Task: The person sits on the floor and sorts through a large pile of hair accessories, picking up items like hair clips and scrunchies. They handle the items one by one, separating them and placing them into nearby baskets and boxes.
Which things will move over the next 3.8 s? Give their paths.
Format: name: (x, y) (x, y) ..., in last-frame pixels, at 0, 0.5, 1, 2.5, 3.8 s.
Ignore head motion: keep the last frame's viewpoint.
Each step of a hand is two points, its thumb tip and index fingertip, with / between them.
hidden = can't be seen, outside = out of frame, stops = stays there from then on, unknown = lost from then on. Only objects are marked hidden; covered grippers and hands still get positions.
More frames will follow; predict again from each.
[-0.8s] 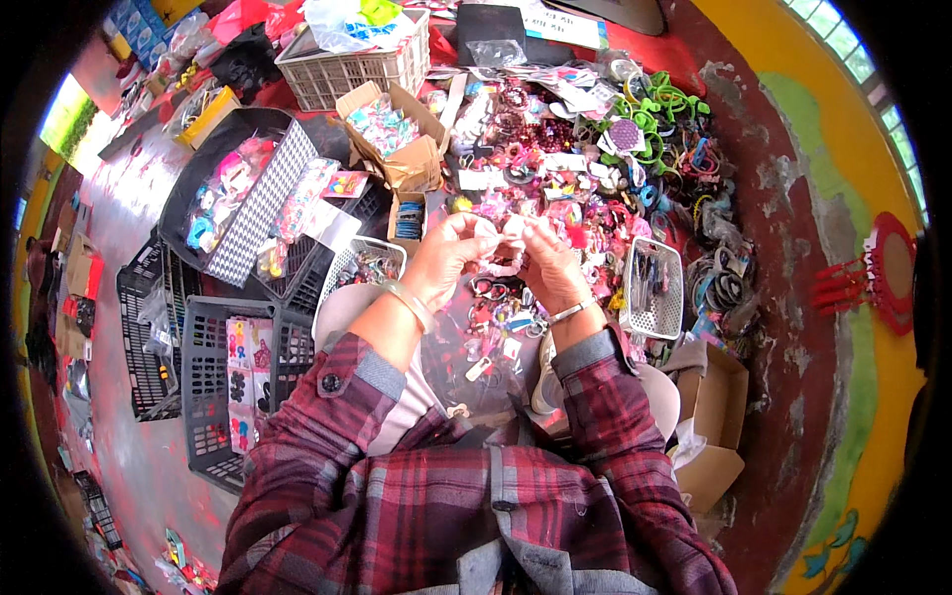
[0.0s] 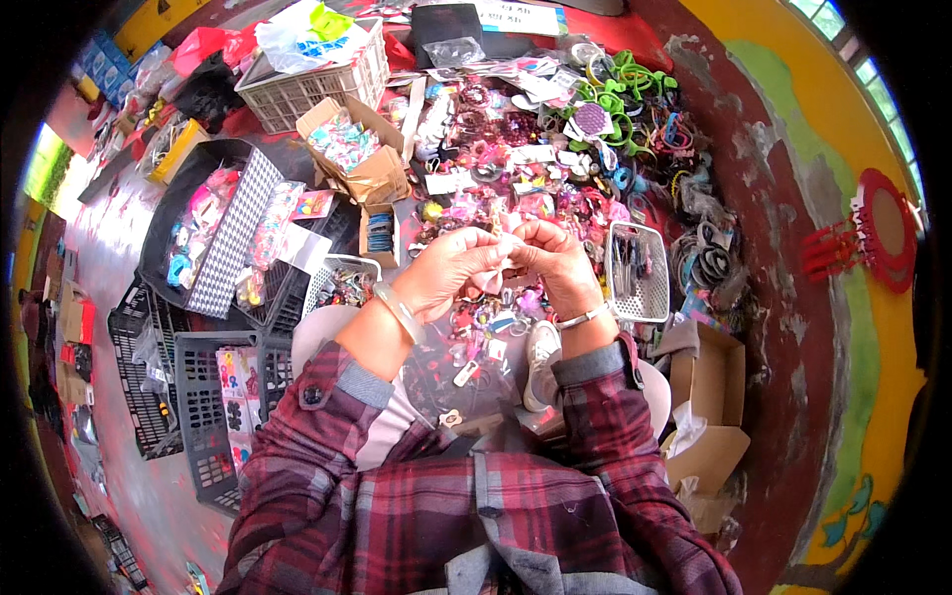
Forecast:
pale pink scrunchie: (497, 256) (501, 240) (505, 238) (501, 231) (437, 212)
left hand: (499, 246)/(508, 249) (496, 233)/(493, 232) (494, 231)/(492, 228) (489, 220)/(496, 216) (410, 212)/(421, 208)
right hand: (518, 241)/(516, 242) (536, 221)/(523, 216) (537, 232)/(531, 217) (500, 251)/(512, 238) (483, 348)/(477, 336)

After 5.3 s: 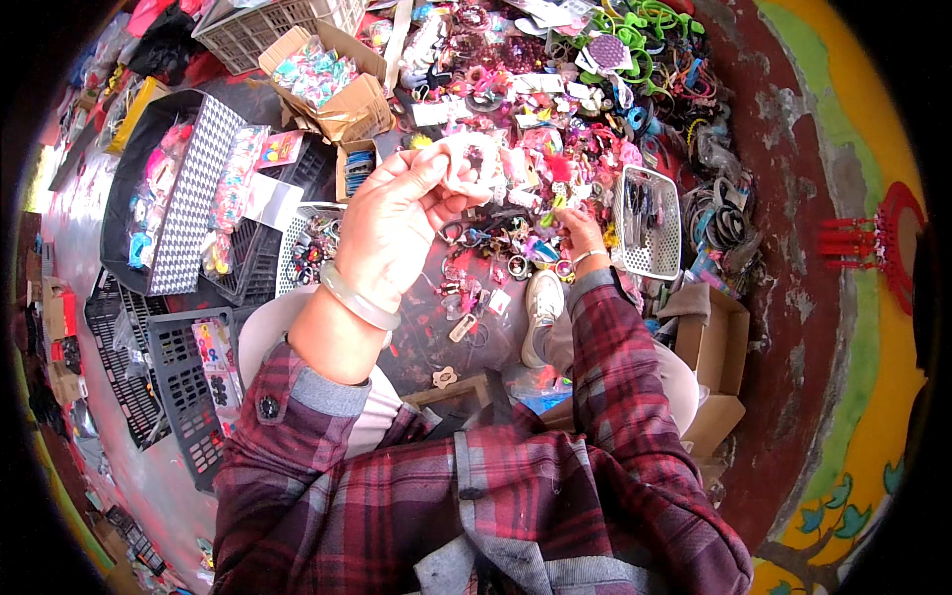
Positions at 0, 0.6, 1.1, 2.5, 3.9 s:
pale pink scrunchie: (466, 165) (478, 165) (454, 174) (465, 172) (542, 170)
small white and pink hair accessory: hidden hidden hidden (554, 222) (577, 195)
left hand: (435, 157)/(451, 152) (442, 156)/(454, 151) (413, 172)/(421, 166) (435, 164)/(449, 158) (545, 191)/(553, 184)
right hand: (559, 209)/(558, 212) (555, 240)/(561, 234) (537, 212)/(532, 205) (552, 216)/(554, 209) (614, 197)/(606, 167)

